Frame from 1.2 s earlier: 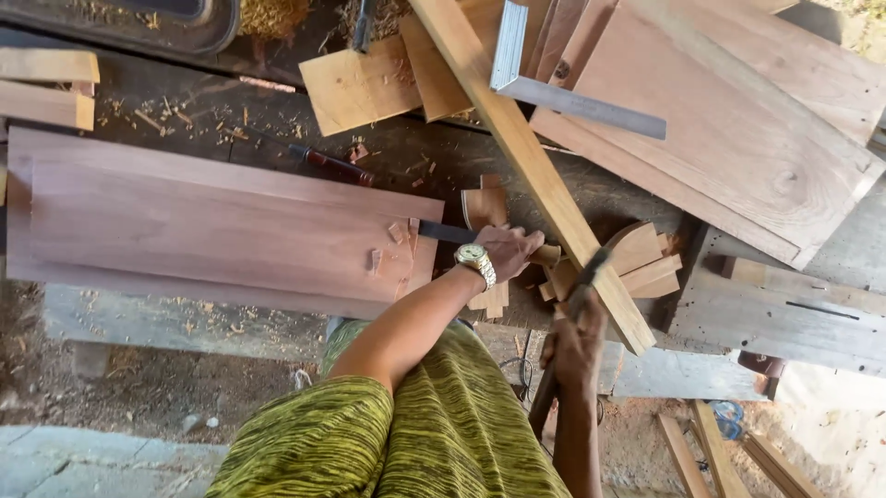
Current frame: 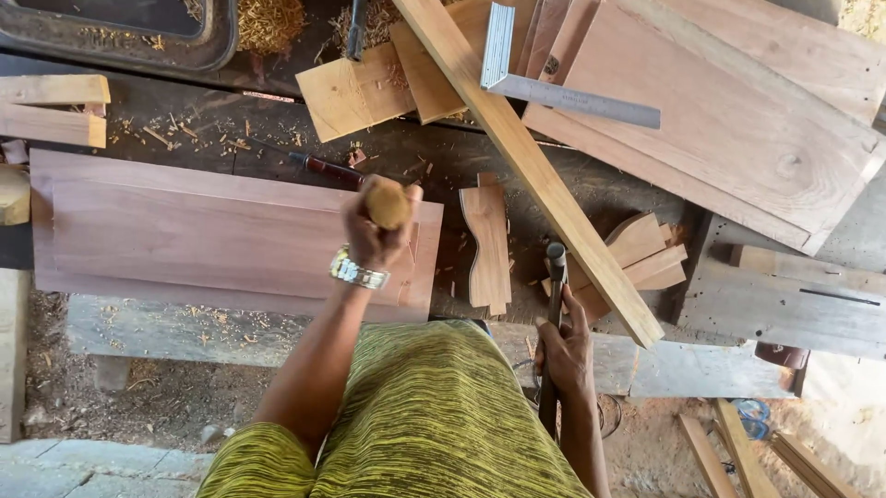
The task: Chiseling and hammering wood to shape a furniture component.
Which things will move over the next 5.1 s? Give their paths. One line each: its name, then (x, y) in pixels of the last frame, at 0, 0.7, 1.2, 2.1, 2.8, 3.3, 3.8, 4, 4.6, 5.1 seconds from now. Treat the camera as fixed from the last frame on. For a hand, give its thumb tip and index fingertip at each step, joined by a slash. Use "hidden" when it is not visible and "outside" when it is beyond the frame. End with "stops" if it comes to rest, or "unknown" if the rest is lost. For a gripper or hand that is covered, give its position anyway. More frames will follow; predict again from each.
wooden-handled chisel: (388, 210) (423, 272) (478, 253) (499, 260) (446, 245) (441, 252) (433, 254) (431, 252) (435, 257) (429, 245)
claw hammer: (554, 318) (564, 327) (581, 330) (606, 339) (575, 324) (565, 324) (542, 318) (513, 311) (488, 354) (497, 316)
left hand: (417, 192)/(402, 194) (436, 284)/(437, 263) (516, 263)/(511, 249) (537, 273)/(538, 250) (475, 267)/(464, 253) (469, 271)/(456, 257) (462, 271)/(450, 261) (453, 271)/(446, 259) (457, 272)/(446, 264) (457, 264)/(451, 257)
right hand: (541, 321)/(563, 287) (552, 330)/(575, 294) (559, 332)/(588, 299) (589, 341)/(613, 312) (556, 339)/(585, 300) (549, 343)/(573, 297) (526, 340)/(552, 293) (505, 339)/(527, 295) (483, 359)/(493, 363) (497, 345)/(500, 307)

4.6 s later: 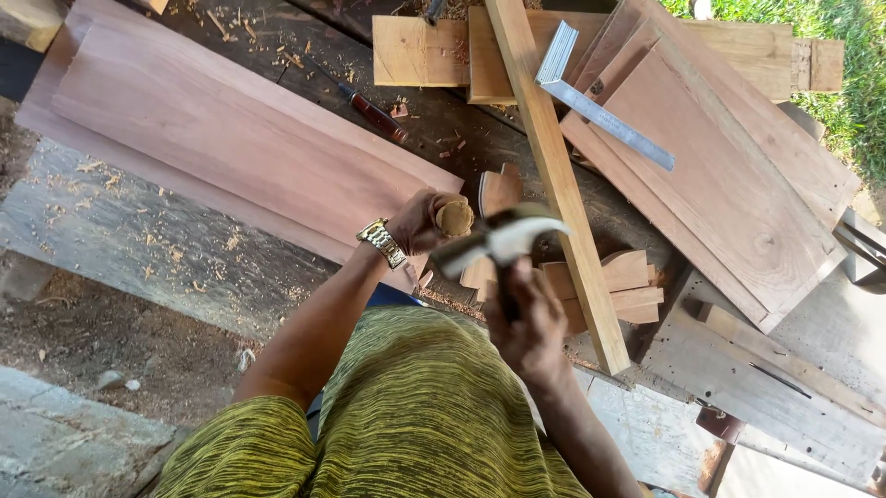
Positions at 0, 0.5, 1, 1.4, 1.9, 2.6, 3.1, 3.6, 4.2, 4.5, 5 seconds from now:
wooden-handled chisel: (450, 219) (452, 199) (452, 204) (448, 205) (450, 198) (445, 203) (443, 198) (498, 280) (495, 265) stops
claw hammer: (508, 270) (516, 252) (517, 253) (556, 262) (508, 240) (533, 242) (509, 247) (575, 381) (577, 356) (577, 345) (549, 338)
left hand: (465, 239)/(459, 228) (472, 225)/(469, 217) (467, 229)/(463, 221) (467, 226)/(459, 217) (472, 217)/(472, 210) (463, 226)/(461, 216) (462, 207)/(459, 207) (530, 317)/(541, 290) (528, 275)/(532, 270) (530, 281)/(531, 272) (529, 273)/(528, 272)
right hand: (493, 288)/(520, 264) (504, 287)/(525, 237) (505, 288)/(528, 237) (523, 280)/(564, 252) (495, 274)/(511, 223) (514, 276)/(545, 227) (495, 282)/(521, 236) (561, 374)/(574, 369) (572, 345)/(578, 336) (565, 335)/(576, 325) (542, 335)/(554, 321)

